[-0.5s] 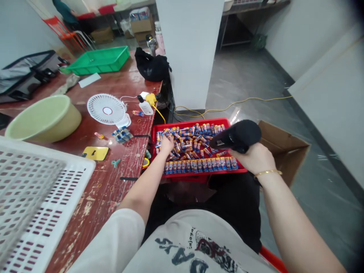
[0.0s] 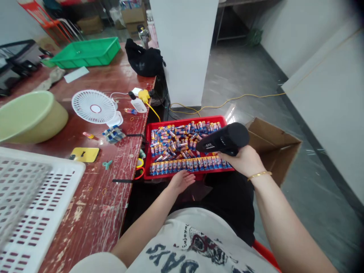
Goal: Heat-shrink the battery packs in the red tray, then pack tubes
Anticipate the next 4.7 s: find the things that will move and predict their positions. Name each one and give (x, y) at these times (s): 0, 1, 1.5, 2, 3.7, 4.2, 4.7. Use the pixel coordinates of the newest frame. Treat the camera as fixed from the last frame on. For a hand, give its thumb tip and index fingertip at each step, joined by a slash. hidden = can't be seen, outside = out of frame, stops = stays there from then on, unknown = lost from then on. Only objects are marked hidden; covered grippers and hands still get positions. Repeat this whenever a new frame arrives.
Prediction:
black heat gun: (225, 140) (176, 134) (264, 144) hidden hidden (284, 167) (261, 182)
left hand: (187, 171)/(190, 170) (173, 180)/(182, 186) unknown
right hand: (220, 154)/(226, 150) (177, 148)/(182, 141) (253, 157)/(263, 160) unknown

